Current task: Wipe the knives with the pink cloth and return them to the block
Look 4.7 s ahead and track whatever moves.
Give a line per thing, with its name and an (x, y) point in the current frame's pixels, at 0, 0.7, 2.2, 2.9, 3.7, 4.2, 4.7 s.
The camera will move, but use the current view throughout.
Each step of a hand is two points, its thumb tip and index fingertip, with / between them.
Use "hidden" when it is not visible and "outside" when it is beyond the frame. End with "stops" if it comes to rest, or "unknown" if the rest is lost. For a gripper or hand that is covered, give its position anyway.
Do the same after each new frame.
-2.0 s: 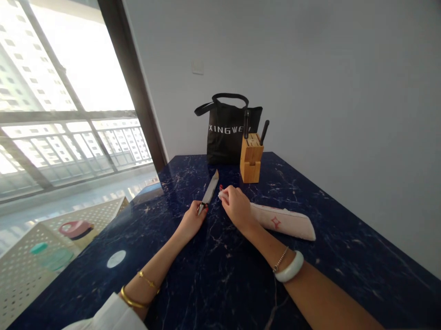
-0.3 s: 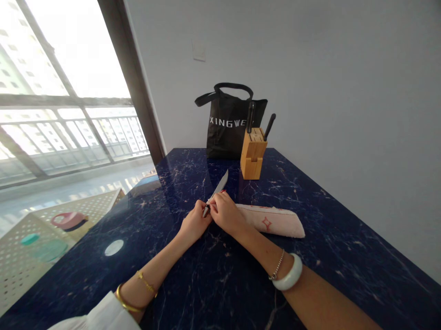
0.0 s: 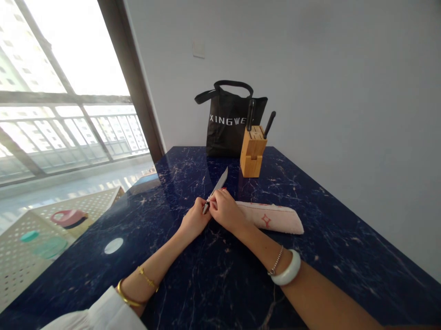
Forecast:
large knife with silver and black handle: (217, 189) (218, 188) (218, 189) (216, 189) (217, 193) (215, 198) (222, 197)
pink cloth: (265, 217) (265, 217) (266, 217) (267, 217) (268, 219) (267, 218) (276, 219)
left hand: (211, 208)/(207, 208) (211, 210)/(207, 207) (210, 210)/(207, 206) (209, 211)/(206, 206) (209, 213)/(208, 207) (211, 213)/(208, 209) (209, 218)/(210, 213)
right hand: (214, 202)/(212, 204) (214, 202)/(212, 203) (215, 198)/(215, 200) (222, 194)/(222, 195) (222, 195)/(218, 192) (219, 197)/(212, 197) (234, 187)/(229, 187)

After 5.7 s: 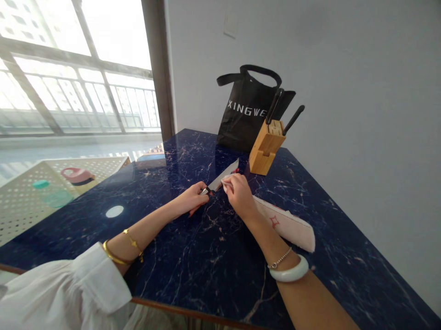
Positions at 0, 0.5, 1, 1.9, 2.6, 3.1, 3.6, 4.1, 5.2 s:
large knife with silver and black handle: (220, 178) (220, 176) (221, 177) (224, 182) (225, 178) (221, 185) (226, 177) (224, 173) (225, 186)
left hand: (209, 200)/(211, 193) (208, 199)/(209, 193) (209, 199)/(208, 194) (208, 201)/(210, 196) (208, 203)/(209, 197) (209, 202)/(211, 197) (215, 191)/(216, 184) (214, 194)/(215, 191) (215, 197)/(217, 193)
right hand: (229, 185)/(222, 184) (219, 192)/(213, 192) (218, 193)/(212, 192) (243, 180)/(238, 178) (221, 192)/(217, 193) (230, 185)/(224, 185) (236, 182)/(230, 182) (222, 186)/(218, 187) (228, 184)/(225, 185)

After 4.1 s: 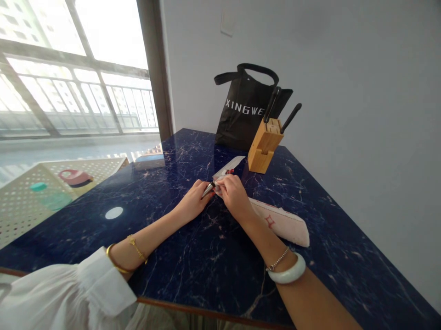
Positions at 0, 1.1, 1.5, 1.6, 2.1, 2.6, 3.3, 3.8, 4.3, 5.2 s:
large knife with silver and black handle: (223, 172) (223, 186) (222, 186) (223, 185) (228, 185) (223, 184) (223, 182) (220, 187) (226, 186) (217, 172)
pink cloth: (271, 219) (269, 219) (269, 219) (272, 218) (281, 219) (277, 221) (273, 221) (272, 220) (280, 219) (276, 216)
left hand: (213, 193)/(214, 190) (213, 196)/(216, 192) (213, 197)/(214, 195) (213, 199)/(214, 198) (216, 199)/(218, 198) (216, 200)/(213, 203) (214, 198)/(212, 201) (213, 199)/(215, 197) (216, 200)/(215, 201) (211, 187)/(209, 184)
right hand: (221, 185)/(216, 187) (227, 183)/(223, 184) (230, 182)/(225, 182) (238, 180)/(233, 180) (258, 175)/(253, 176) (233, 184)/(230, 186) (222, 190)/(219, 192) (225, 186)/(220, 188) (256, 175)/(253, 175) (223, 193)/(219, 191)

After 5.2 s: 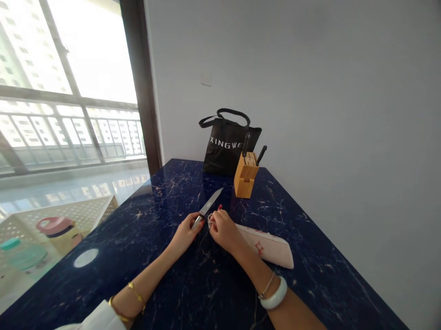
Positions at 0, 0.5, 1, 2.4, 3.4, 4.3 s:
large knife with silver and black handle: (208, 205) (215, 207) (248, 176) (257, 138) (270, 130) (277, 141)
pink cloth: (258, 245) (247, 239) stops
left hand: (204, 222)/(202, 218) (206, 225)/(201, 219) (200, 220)/(201, 210) (205, 231)/(209, 227) (207, 234)/(212, 229) (208, 237)/(214, 236)
right hand: (214, 226)/(211, 225) (205, 223)/(203, 214) (249, 177)/(248, 173) (251, 138)/(255, 138) (265, 122)/(269, 127) (276, 131)/(280, 136)

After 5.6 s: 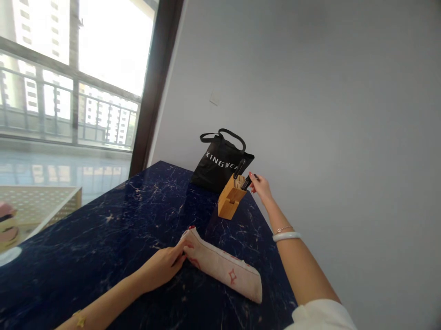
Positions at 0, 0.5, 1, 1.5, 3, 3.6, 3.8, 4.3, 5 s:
small black-handled knife: (247, 184) (256, 180) (174, 231) (180, 221) (200, 234) (195, 227) (191, 228) (193, 240) (195, 243)
pink cloth: (223, 265) (223, 265) (223, 265) (241, 281) stops
left hand: (184, 255)/(190, 247) (190, 248)/(194, 243) (176, 227)/(181, 231) (182, 233)/(171, 240) (185, 252)/(186, 248) (184, 239)/(184, 244) (186, 242)/(181, 240) (184, 252)/(183, 249) (185, 254)/(182, 252)
right hand: (251, 174)/(249, 182) (258, 190)/(260, 185) (177, 254)/(177, 236) (195, 243)/(196, 245) (196, 242)/(195, 244) (199, 240)/(199, 245) (202, 239)/(202, 243) (195, 241)/(194, 245) (204, 237)/(202, 241)

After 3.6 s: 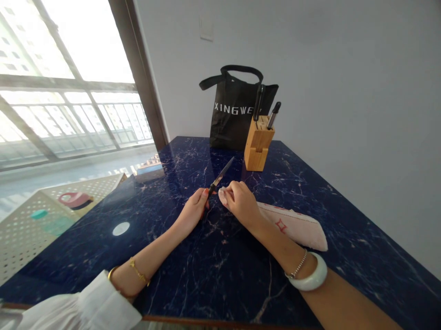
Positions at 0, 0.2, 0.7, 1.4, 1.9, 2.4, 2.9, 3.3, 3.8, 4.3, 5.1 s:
small black-handled knife: (218, 179) (215, 181) (220, 191) (223, 194) (222, 192) (222, 191) (222, 192) (220, 185) (220, 187) (224, 194) (222, 193)
left hand: (209, 191)/(212, 197) (213, 194)/(208, 194) (214, 203)/(212, 201) (215, 205)/(211, 203) (215, 203)/(211, 202) (215, 201)/(210, 202) (217, 202)/(211, 204) (212, 196)/(209, 193) (216, 203)/(213, 201) (216, 208)/(215, 204) (214, 205)/(213, 201)
right hand: (226, 189)/(228, 195) (228, 189)/(229, 192) (222, 192)/(222, 196) (231, 187)/(230, 191) (232, 188)/(230, 190) (224, 193)/(222, 196) (229, 189)/(228, 192) (244, 178)/(244, 183) (221, 191)/(220, 196) (235, 182)/(235, 187) (227, 187)/(225, 191)

